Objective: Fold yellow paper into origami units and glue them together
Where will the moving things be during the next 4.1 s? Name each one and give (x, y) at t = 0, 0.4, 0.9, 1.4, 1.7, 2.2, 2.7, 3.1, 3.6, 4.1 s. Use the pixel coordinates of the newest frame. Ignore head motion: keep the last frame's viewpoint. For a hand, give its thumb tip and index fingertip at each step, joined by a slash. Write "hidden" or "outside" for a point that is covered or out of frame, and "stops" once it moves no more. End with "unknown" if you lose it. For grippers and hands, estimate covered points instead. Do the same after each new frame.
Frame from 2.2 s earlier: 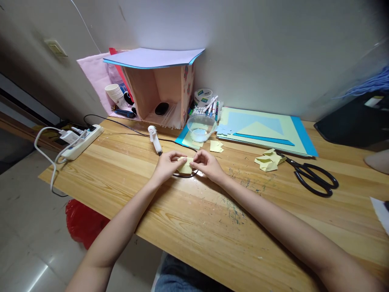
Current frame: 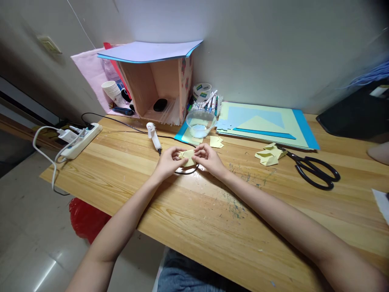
small yellow paper piece: (188, 157) (189, 157) (188, 157) (190, 158) (188, 157) (187, 155) (188, 156) (190, 156) (217, 140) (217, 140)
left hand: (190, 160)/(186, 152) (191, 160)/(187, 152) (188, 160)/(187, 151) (190, 161)/(189, 154) (186, 160)/(187, 154) (184, 157)/(185, 153) (187, 158)/(185, 153) (191, 158)/(186, 154) (198, 160)/(199, 161) (219, 188)/(229, 190)
right hand: (193, 158)/(197, 152) (191, 160)/(196, 152) (194, 157)/(197, 152) (192, 160)/(197, 151) (193, 158)/(196, 150) (196, 154)/(203, 151) (197, 151)/(199, 144) (194, 156)/(195, 148) (240, 132)/(234, 130) (277, 154)/(266, 148)

